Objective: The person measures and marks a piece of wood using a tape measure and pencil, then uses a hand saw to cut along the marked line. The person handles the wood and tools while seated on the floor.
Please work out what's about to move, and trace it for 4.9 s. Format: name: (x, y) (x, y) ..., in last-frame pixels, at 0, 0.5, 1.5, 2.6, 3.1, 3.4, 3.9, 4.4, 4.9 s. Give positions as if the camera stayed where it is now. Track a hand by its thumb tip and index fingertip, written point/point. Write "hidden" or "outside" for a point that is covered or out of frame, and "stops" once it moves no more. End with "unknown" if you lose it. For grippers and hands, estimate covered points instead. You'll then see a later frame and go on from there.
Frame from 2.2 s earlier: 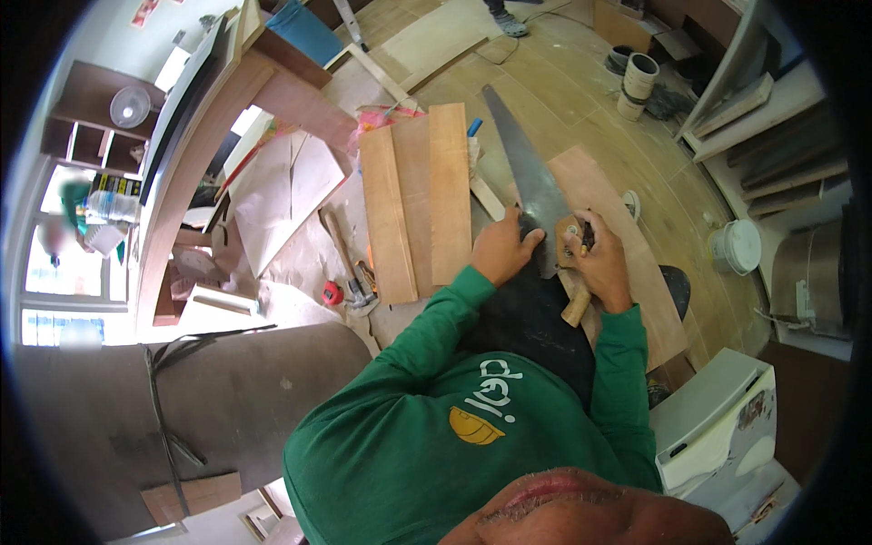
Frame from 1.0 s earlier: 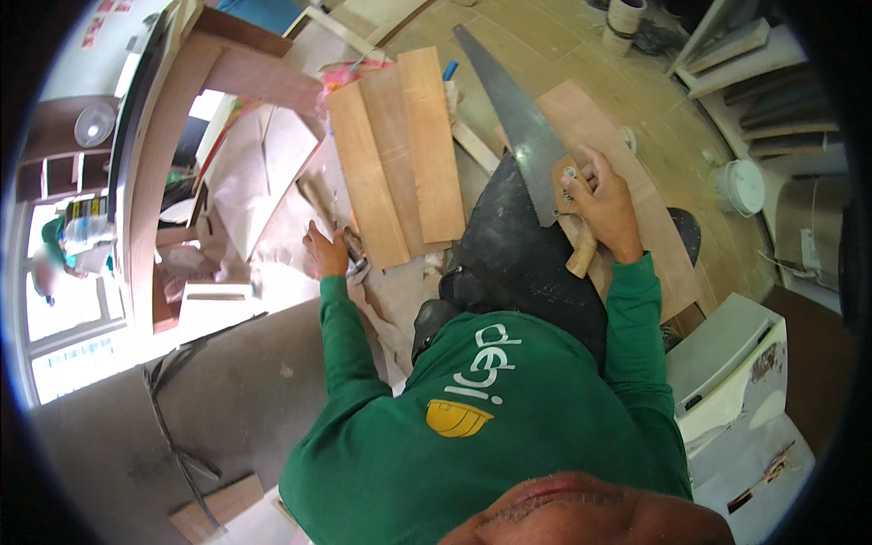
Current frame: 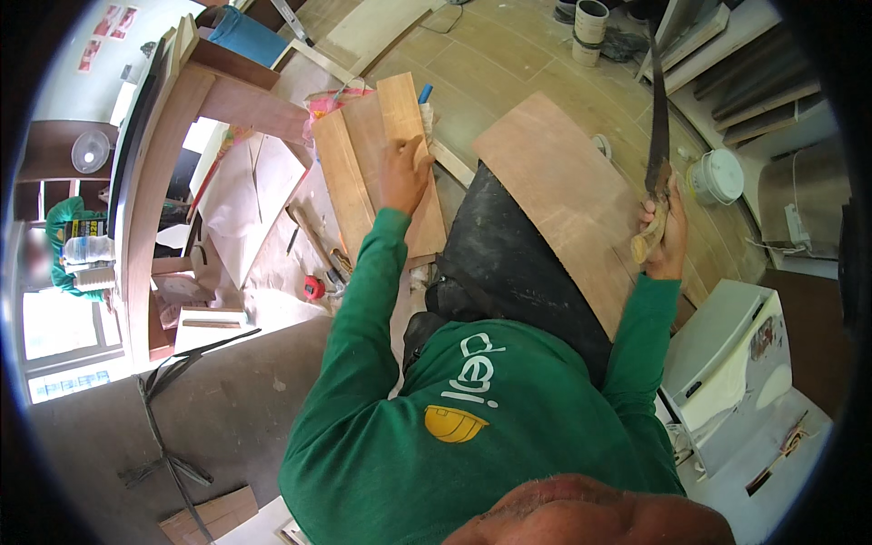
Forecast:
hand saw with wooden handle: (659, 147) (654, 144) (740, 316) (721, 133) (636, 152) (640, 151) (637, 169) (639, 189) (658, 184)
wide plywood board: (570, 204) (570, 204) (582, 139) (645, 173) (612, 202) (616, 202) (604, 198) (587, 172) (592, 182)
left hand: (428, 158)/(418, 138) (434, 134)/(429, 144) (467, 37)/(478, 39) (608, 143)/(591, 86) (620, 174)/(621, 154) (630, 177)/(629, 158) (603, 164)/(599, 150) (590, 155)/(585, 143) (594, 158)/(591, 145)
right hand: (673, 180)/(657, 174) (675, 177)/(666, 163) (729, 376)/(741, 340) (665, 211)/(677, 198) (632, 224)/(645, 203) (635, 220)/(655, 187) (650, 214)/(662, 194) (657, 226)/(667, 206) (670, 218)/(684, 204)

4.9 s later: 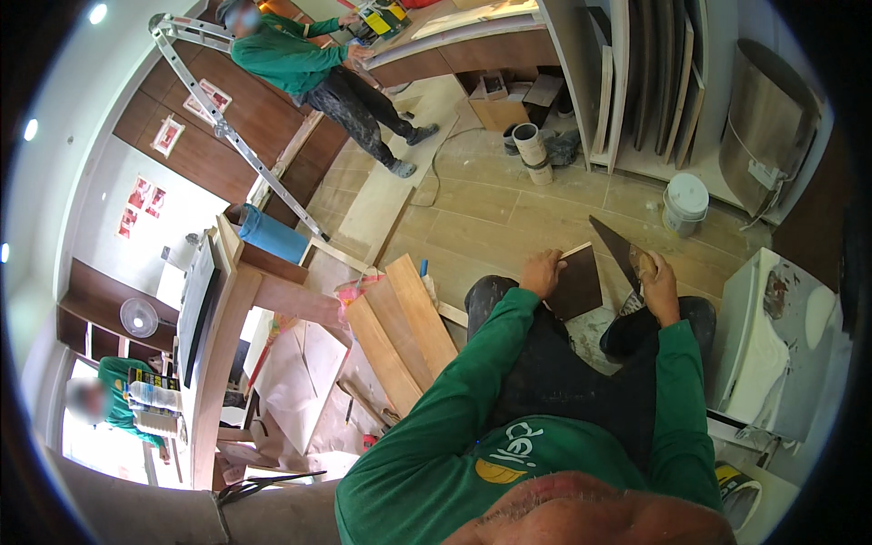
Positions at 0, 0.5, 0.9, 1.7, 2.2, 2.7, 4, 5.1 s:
hand saw with wooden handle: (621, 252) (617, 238) (586, 253) (573, 254) (581, 267) (588, 290) (567, 243) (592, 293)
wide plywood board: (576, 283) (575, 276) (579, 277) (574, 269) (576, 264) stops
left hand: (565, 264)/(559, 255) (555, 255)/(559, 232) (562, 255)/(558, 243) (557, 231)/(552, 235) (560, 222)/(555, 228) (552, 224)/(550, 226) stops
right hand: (644, 272)/(651, 251) (639, 291)/(650, 272) (617, 322)/(627, 297) (592, 308)/(604, 289) (599, 329)/(611, 306) (610, 366)/(623, 339) (589, 300)/(597, 282) (618, 367)/(627, 340)

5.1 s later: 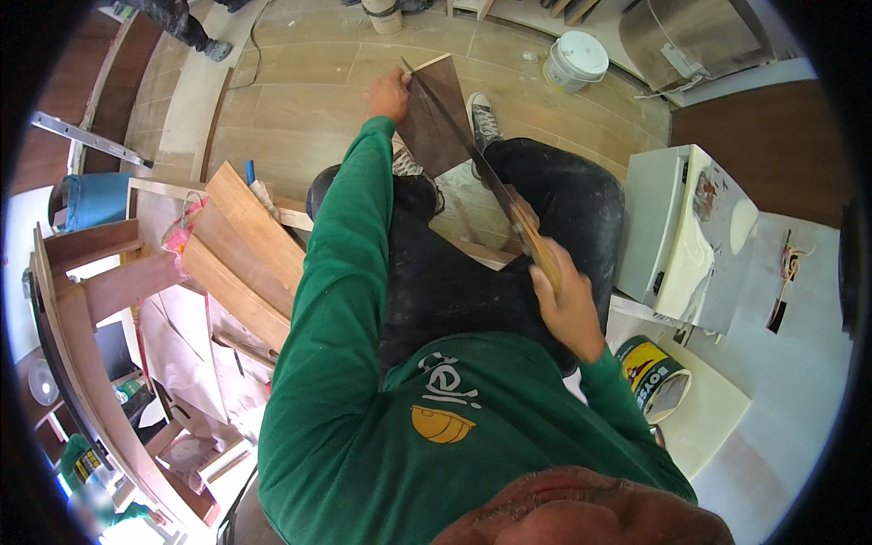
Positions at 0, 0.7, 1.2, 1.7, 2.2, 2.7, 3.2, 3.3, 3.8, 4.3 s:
hand saw with wooden handle: (488, 174) (485, 162) (430, 98) (430, 92) (431, 104) (419, 107) (429, 105) (424, 104) (420, 116) (418, 106)
wide plywood board: (433, 117) (439, 117) (432, 118) (418, 115) (418, 115) (418, 115) (418, 115) (418, 115) (420, 125) (413, 123)
left hand: (409, 76)/(404, 79) (417, 79)/(412, 81) (405, 87)/(396, 79) (387, 161)/(373, 150) (417, 160)/(406, 149) (437, 190)/(427, 179) (435, 174)/(427, 166) (428, 139)/(422, 125) (397, 106)/(382, 91) (382, 103)/(373, 89)
right hand: (535, 271)/(543, 236) (534, 264)/(541, 228) (462, 164)/(471, 140) (454, 162)/(464, 143) (455, 164)/(465, 139) (450, 168)/(458, 142) (461, 171)/(468, 146) (458, 170)/(466, 146) (452, 178)/(460, 156) (455, 170)/(460, 141)

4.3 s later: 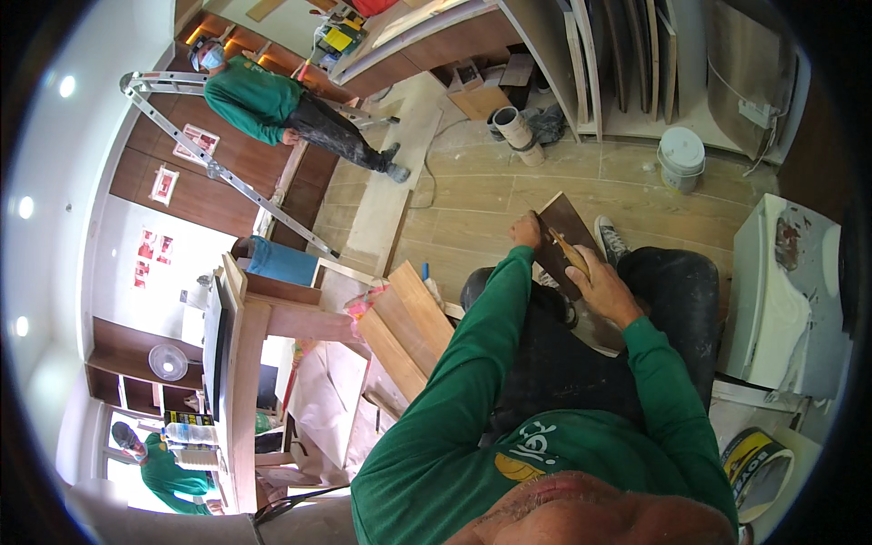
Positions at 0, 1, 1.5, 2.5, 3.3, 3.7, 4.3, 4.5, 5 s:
hand saw with wooden handle: (544, 222) (578, 266) (560, 243) (577, 261) (580, 253) (586, 259) (571, 245) (577, 249) (582, 257)
wide plywood board: (564, 243) (577, 242) (577, 240) (583, 239) (575, 242) (581, 240) stops
left hand: (538, 226)/(529, 213) (554, 223)/(545, 210) (553, 228)/(541, 210) (560, 222)/(551, 206) (549, 226)/(536, 206) (556, 225)/(544, 206) (557, 222)/(553, 208) (561, 218)/(560, 206) (570, 234)/(552, 206)
right hand: (571, 268)/(578, 248) (609, 339)/(620, 315) (587, 303)/(598, 283) (604, 326)/(615, 303) (604, 321)/(615, 302) (620, 344)/(632, 321) (607, 300)/(611, 281) (613, 312)/(617, 295) (605, 323)/(617, 299)

